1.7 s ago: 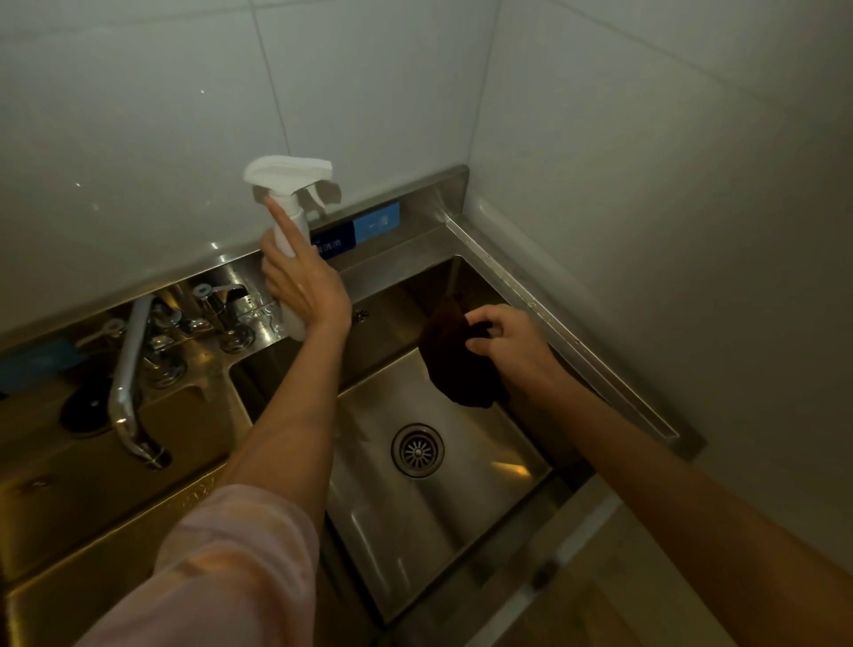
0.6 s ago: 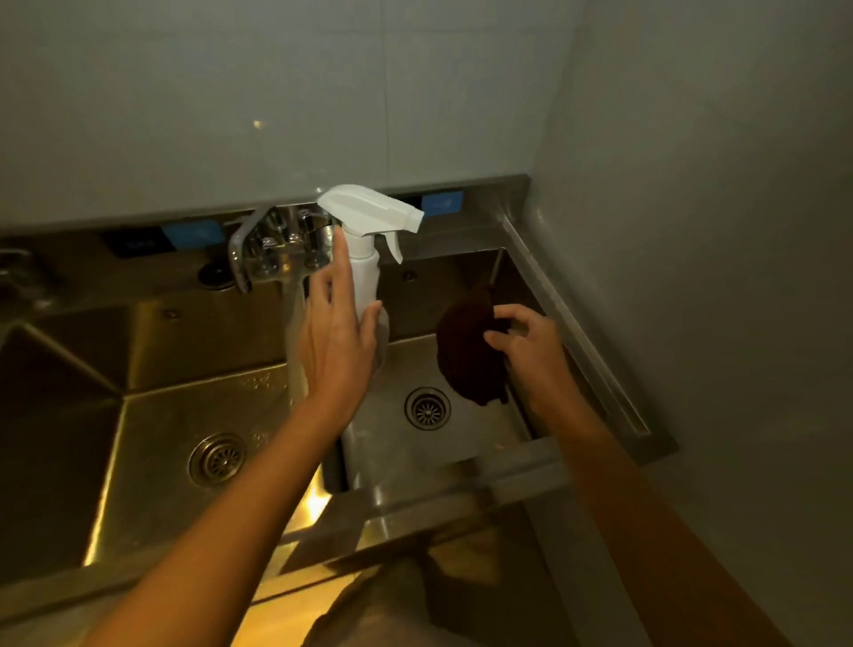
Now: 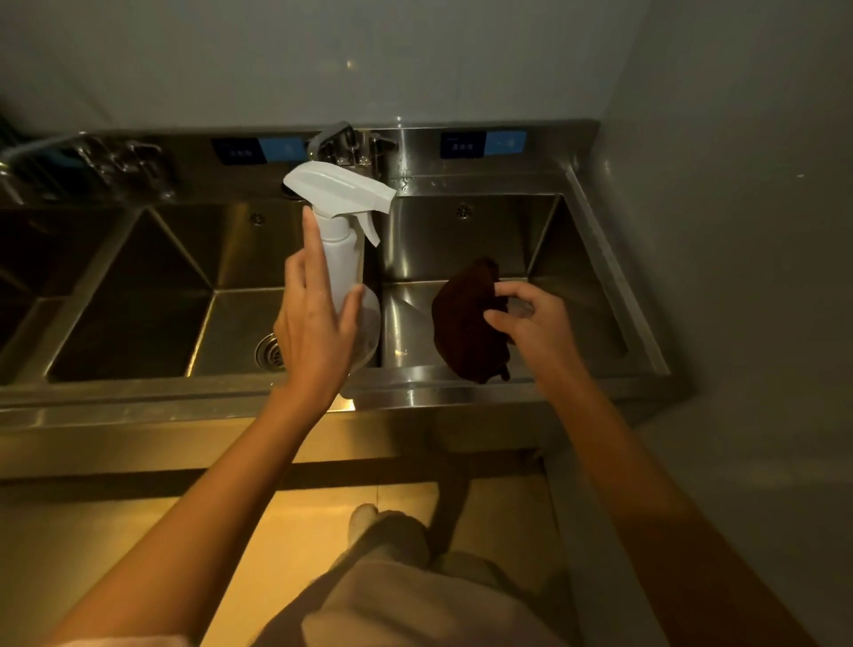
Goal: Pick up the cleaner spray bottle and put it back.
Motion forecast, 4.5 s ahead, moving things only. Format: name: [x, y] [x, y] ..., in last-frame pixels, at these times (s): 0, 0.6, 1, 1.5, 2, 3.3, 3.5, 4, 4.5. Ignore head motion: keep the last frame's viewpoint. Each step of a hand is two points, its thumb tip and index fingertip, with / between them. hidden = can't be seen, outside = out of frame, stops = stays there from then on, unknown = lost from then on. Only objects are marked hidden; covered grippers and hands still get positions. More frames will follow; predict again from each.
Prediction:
white spray bottle: [341, 264] [40, 369] outside outside outside outside outside outside outside
dark brown rag: [469, 323] [242, 360] outside outside outside outside outside outside outside
left hand: [364, 281]/[301, 215] [79, 373]/outside outside outside outside outside outside outside outside
right hand: [486, 313]/[485, 288] [259, 345]/[244, 321] outside outside outside outside outside outside outside

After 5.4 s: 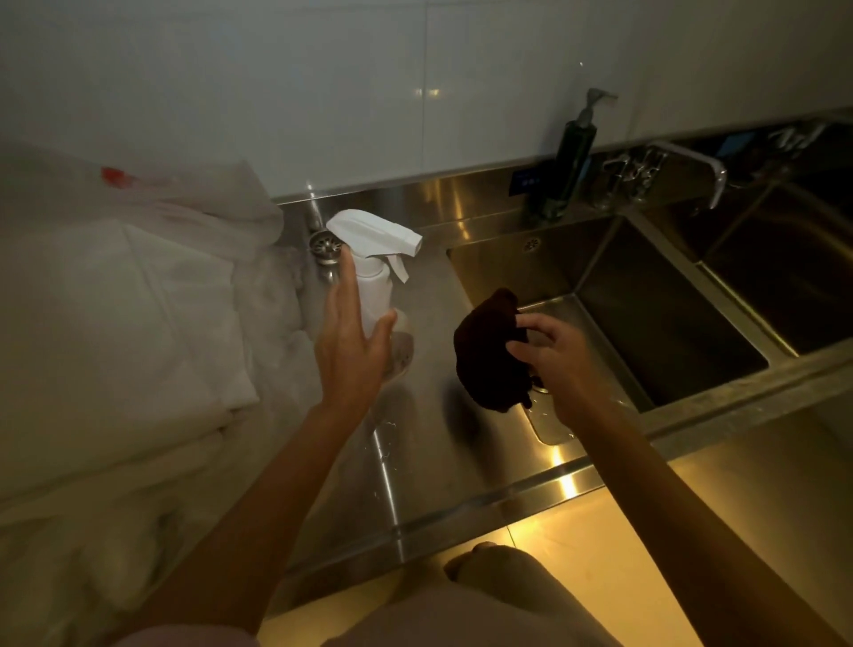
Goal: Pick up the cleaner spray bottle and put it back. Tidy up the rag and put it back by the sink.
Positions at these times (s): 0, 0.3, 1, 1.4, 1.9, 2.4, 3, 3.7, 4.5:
white spray bottle: [375, 295] [373, 317] [376, 350] stops
dark brown rag: [490, 352] [483, 361] [469, 359] [460, 366] [464, 379] [507, 384] [667, 369] [621, 331] [638, 325]
left hand: [392, 309]/[339, 248] [387, 325]/[334, 268] [389, 361]/[339, 307] [393, 369]/[343, 312] [391, 378]/[348, 325] [452, 419]/[454, 393] [660, 340]/[677, 301] [627, 293]/[614, 294] [611, 312]/[600, 283]
right hand: [506, 342]/[504, 320] [500, 351]/[496, 330] [485, 351]/[482, 328] [477, 357]/[472, 335] [481, 370]/[478, 347] [526, 377]/[521, 356] [690, 363]/[681, 340] [664, 321]/[689, 268] [674, 287]/[670, 269]

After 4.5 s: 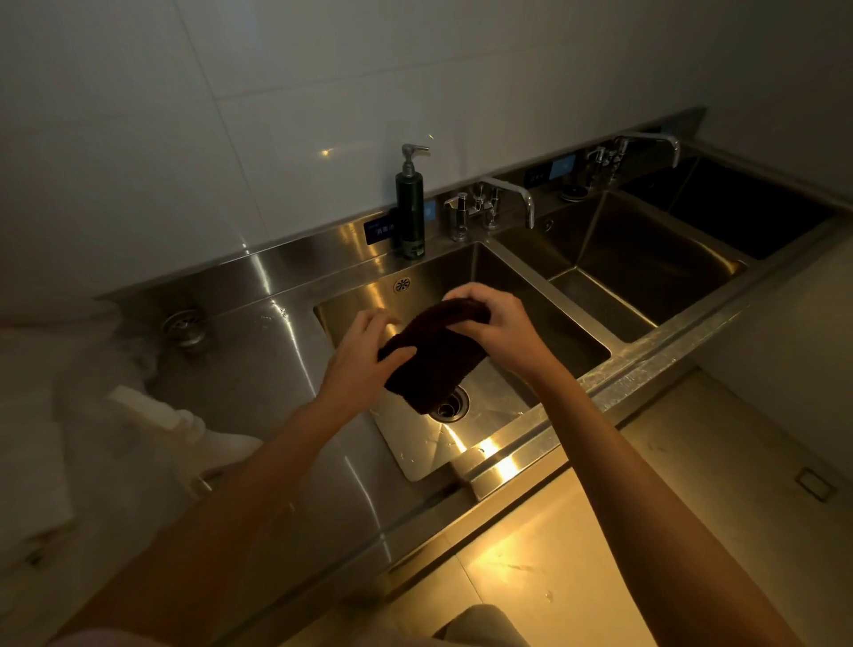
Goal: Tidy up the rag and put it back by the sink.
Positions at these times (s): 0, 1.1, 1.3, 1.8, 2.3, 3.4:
dark brown rag: [435, 355] [436, 387] [433, 388] [445, 380] [451, 372] [347, 460]
left hand: [412, 347]/[404, 322] [432, 326]/[439, 327] [448, 330]/[455, 330] [444, 322]/[447, 317] [439, 322]/[443, 310] [309, 451]/[320, 451]
right hand: [450, 316]/[440, 302] [467, 351]/[471, 345] [471, 363]/[480, 356] [471, 355]/[461, 344] [488, 332]/[484, 323] [335, 490]/[341, 468]

